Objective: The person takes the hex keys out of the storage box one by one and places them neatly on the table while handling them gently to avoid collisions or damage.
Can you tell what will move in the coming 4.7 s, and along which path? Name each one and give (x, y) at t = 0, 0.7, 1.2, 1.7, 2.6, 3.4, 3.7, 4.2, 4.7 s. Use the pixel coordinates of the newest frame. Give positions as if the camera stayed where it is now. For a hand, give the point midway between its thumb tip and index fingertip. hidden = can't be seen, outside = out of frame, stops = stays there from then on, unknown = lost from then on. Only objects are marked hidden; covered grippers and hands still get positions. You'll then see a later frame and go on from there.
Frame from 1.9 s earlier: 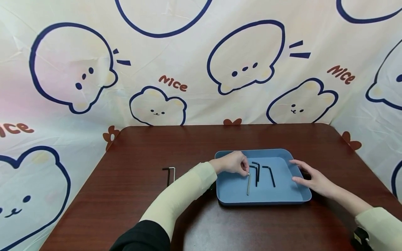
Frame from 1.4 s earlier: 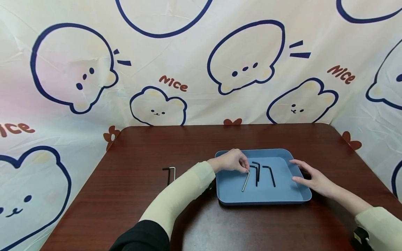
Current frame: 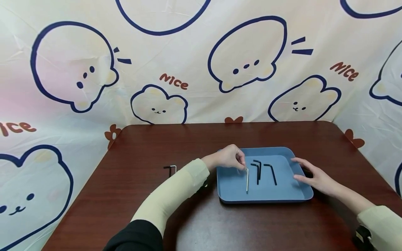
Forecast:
gold hex key: (247, 179) (242, 174) (227, 168) (210, 166) (192, 170) (186, 172) stops
left hand: (241, 169) (234, 164) (219, 159) (203, 157) (184, 162) (180, 164) stops

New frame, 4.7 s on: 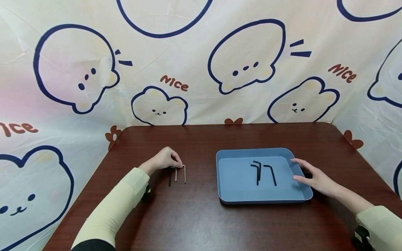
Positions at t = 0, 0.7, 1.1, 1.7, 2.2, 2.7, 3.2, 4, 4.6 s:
left hand: (178, 167) (178, 165) (188, 159) (216, 158) (233, 159) (246, 158) (253, 166) (250, 170) (249, 170)

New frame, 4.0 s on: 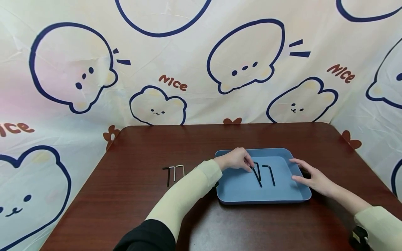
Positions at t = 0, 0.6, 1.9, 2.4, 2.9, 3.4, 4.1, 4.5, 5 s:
black hex key: (258, 177) (255, 179) (253, 176) (246, 175) (237, 170) (227, 167) (208, 165) (199, 167) (194, 170)
left hand: (249, 170) (248, 170) (244, 168) (238, 165) (228, 160) (220, 159) (202, 157) (192, 159) (187, 163)

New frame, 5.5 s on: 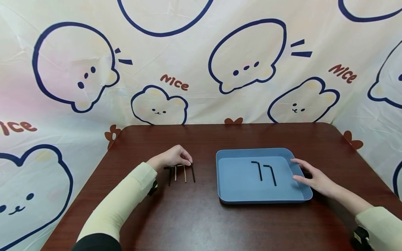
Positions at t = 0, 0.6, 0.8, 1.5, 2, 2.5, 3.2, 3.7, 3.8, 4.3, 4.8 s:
left hand: (187, 165) (189, 165) (189, 165) (188, 165) (189, 163) (197, 152) (218, 150) (234, 152) (237, 153) (250, 156) (255, 159)

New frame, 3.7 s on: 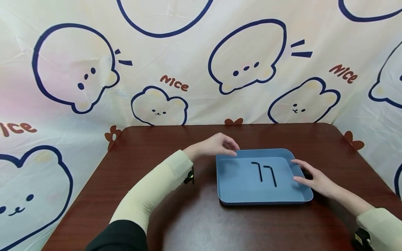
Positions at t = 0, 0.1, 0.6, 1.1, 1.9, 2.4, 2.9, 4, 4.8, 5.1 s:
black hex key: (260, 172) (260, 172) (260, 172) (260, 172) (260, 171) (261, 173) (256, 178) (252, 176) (253, 173) (249, 174)
left hand: (234, 153) (237, 153) (250, 156) (256, 160) (256, 168) (251, 168) (250, 169) (247, 168) (248, 165) (245, 166)

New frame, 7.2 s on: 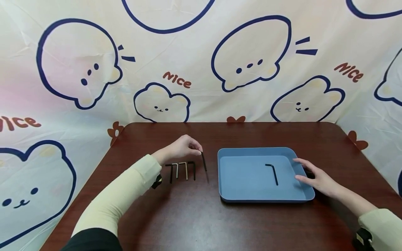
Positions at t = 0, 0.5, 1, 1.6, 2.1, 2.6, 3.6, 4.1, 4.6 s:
black hex key: (204, 161) (203, 168) (203, 170) stops
left hand: (198, 154) (197, 160) (198, 162) (197, 162) (197, 162) (198, 161) (217, 153) (231, 151) (244, 152)

